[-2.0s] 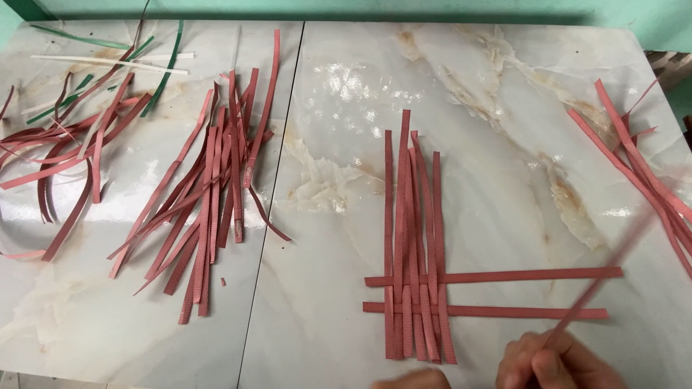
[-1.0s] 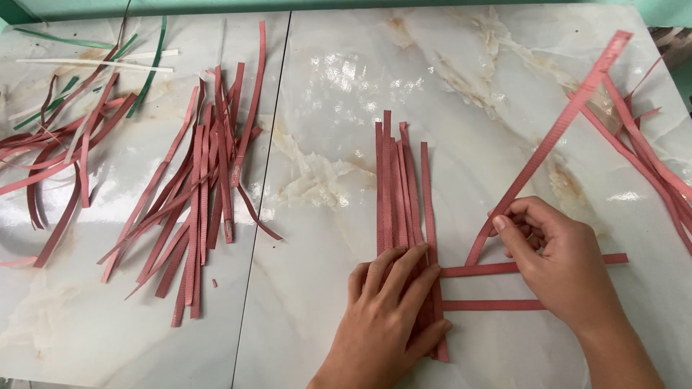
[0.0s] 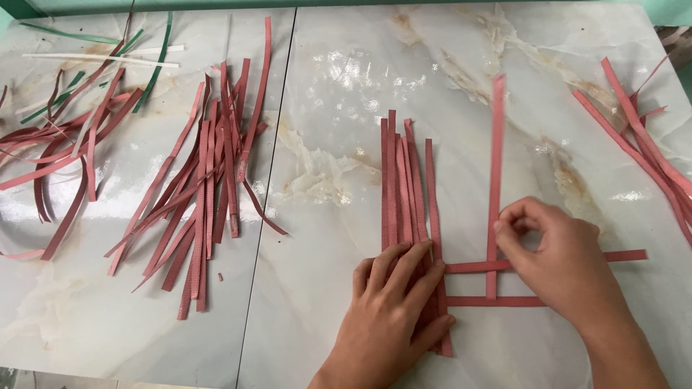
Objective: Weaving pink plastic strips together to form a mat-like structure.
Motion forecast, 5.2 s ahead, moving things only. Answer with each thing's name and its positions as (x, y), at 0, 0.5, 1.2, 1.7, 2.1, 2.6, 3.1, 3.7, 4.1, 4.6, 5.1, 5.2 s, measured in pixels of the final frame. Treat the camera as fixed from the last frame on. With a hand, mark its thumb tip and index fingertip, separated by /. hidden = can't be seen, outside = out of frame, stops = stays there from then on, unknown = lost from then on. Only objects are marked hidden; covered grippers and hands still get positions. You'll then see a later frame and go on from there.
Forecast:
pink plastic strip: (495, 189) (582, 175) (477, 220) (469, 254) (466, 255) (446, 256) (445, 254) (448, 252) stops
left hand: (447, 316)/(442, 267) (450, 315)/(442, 266) (449, 314)/(439, 269) (447, 315)/(438, 270) (447, 315)/(439, 269) (452, 314)/(441, 269) (451, 320)/(435, 263) (401, 309)/(394, 250) (414, 325)/(399, 267) (339, 295)/(315, 249) (192, 241)/(191, 243) (188, 239)/(190, 244)
right hand: (502, 225)/(505, 234) (524, 233)/(523, 234) (482, 260)/(484, 260) (485, 265)/(487, 268) (484, 313)/(470, 248) (453, 318)/(447, 245) (449, 322)/(447, 245) (444, 323)/(444, 239) (425, 325)/(420, 246) (458, 329)/(458, 250) (522, 322)/(497, 292) (524, 322)/(497, 291)

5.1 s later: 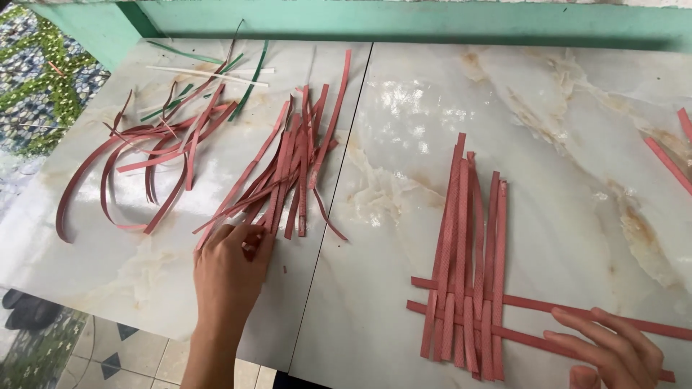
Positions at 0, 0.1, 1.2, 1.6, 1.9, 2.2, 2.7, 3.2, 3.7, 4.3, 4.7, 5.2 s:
pink plastic strip: (272, 205) (273, 206) (230, 217) (606, 327) (609, 315) (611, 306) (615, 288) (615, 282) (598, 264) (595, 267) (593, 264) (598, 264)
left hand: (268, 236)/(266, 239) (266, 235)/(265, 239) (191, 258)/(203, 253) (419, 368)/(408, 329) (511, 376)/outside (505, 322)/(502, 310) (528, 354)/(500, 301) (516, 350)/(501, 303) stops
right hand: (579, 365)/(551, 331) (581, 365)/(551, 331) (611, 363)/(568, 340) (633, 387)/(563, 345) unknown

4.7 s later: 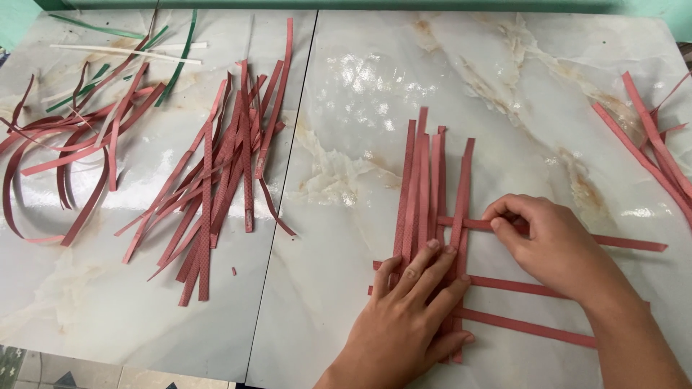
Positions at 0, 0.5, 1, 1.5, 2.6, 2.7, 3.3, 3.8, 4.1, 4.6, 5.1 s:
pink plastic strip: (549, 233) (554, 233) (555, 238) (551, 240) (525, 240) (524, 239) (526, 240) (517, 237) (513, 233) (504, 230) (491, 240)
left hand: (474, 332)/(464, 280) (476, 333)/(466, 283) (476, 334)/(470, 283) (475, 333)/(469, 283) (474, 335)/(469, 280) (478, 340)/(466, 270) (469, 317)/(443, 258) (469, 321)/(445, 262) stops
right hand: (496, 222)/(485, 228) (504, 218)/(492, 227) (504, 222)/(494, 231) (490, 219)/(481, 228) (482, 226)/(490, 207) (482, 226)/(490, 208) (481, 228)/(491, 217) (485, 224)/(490, 219) (474, 219)/(489, 209) (498, 223)/(509, 197) (489, 250)/(478, 236)

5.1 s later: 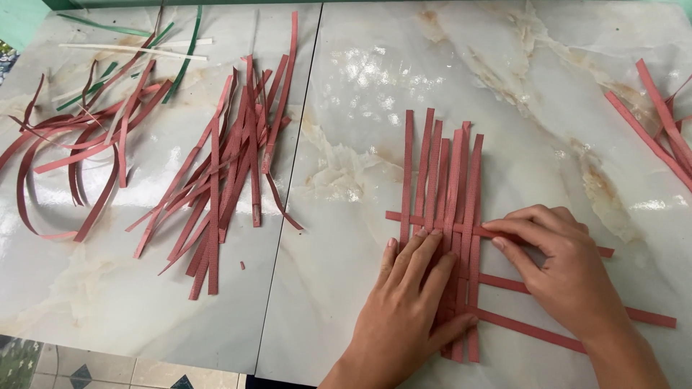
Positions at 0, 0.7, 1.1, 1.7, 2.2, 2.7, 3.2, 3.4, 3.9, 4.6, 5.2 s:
pink plastic strip: (498, 233) (497, 247) (498, 236) (497, 238) (490, 237) (488, 234) (484, 234) (484, 234) (490, 241) (490, 250) (490, 251)
left hand: (476, 314)/(453, 257) (451, 299)/(421, 228) (412, 297)/(407, 226) (407, 290)/(410, 237) (410, 293)/(409, 238) (397, 277)/(406, 253) (398, 282)/(394, 263) (399, 281)/(393, 263) (400, 276)/(398, 213) (399, 268)/(407, 239) (412, 281)/(409, 235)
right hand: (497, 243)/(486, 229) (485, 321)/(512, 235) (477, 321)/(496, 231) (476, 299)/(480, 236) (471, 298)/(468, 238) (471, 301)/(490, 242) (470, 298)/(485, 233) (470, 300)/(486, 233) (470, 300)/(490, 238) (474, 287)/(489, 249) (474, 290)/(489, 244)

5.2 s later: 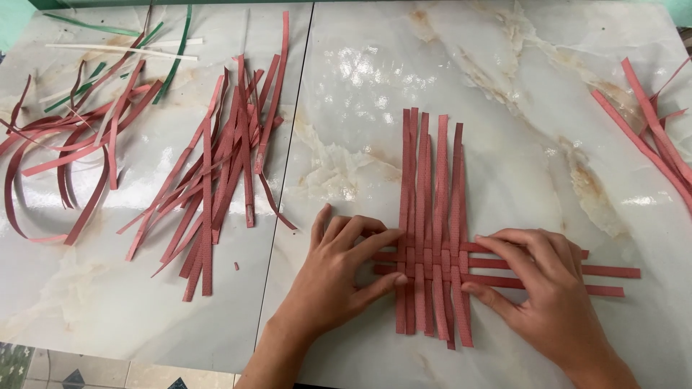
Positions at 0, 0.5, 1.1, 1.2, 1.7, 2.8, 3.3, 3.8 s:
left hand: (405, 278)/(402, 233) (408, 282)/(404, 237) (407, 281)/(405, 238) (405, 279)/(406, 236) (391, 273)/(388, 206) (400, 275)/(398, 244) (397, 268)/(399, 255) (402, 276)/(407, 251)
right hand: (466, 286)/(480, 241) (465, 291)/(465, 246) (471, 292)/(462, 238) (476, 292)/(466, 236) (487, 284)/(478, 231) (486, 286)/(477, 269) (483, 281)/(476, 270) (482, 278)/(476, 267)

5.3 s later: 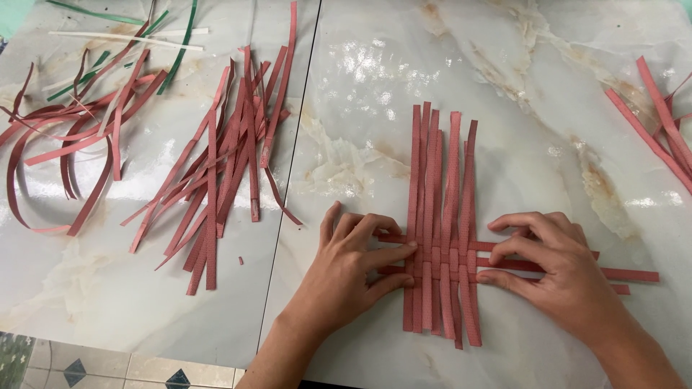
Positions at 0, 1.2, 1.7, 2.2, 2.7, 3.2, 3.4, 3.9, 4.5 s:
bent pink plastic strip: (262, 138) (262, 138) (262, 138) (262, 138) (262, 138) (262, 138) (259, 139) (248, 135) (276, 220)
left hand: (411, 276)/(415, 249) (394, 277)/(398, 204) (395, 273)/(400, 207) (410, 289)/(405, 210) (406, 287)/(396, 212) (238, 208)/(244, 221) (246, 157)/(242, 175) (244, 122)/(247, 128) (269, 215)/(265, 248)
right hand: (483, 277)/(495, 268) (492, 292)/(505, 224) (495, 286)/(507, 223) (479, 294)/(495, 215) (495, 293)/(515, 234) (547, 292)/(579, 260) (563, 285)/(585, 263) (566, 284)/(591, 264) (567, 320)/(564, 289)

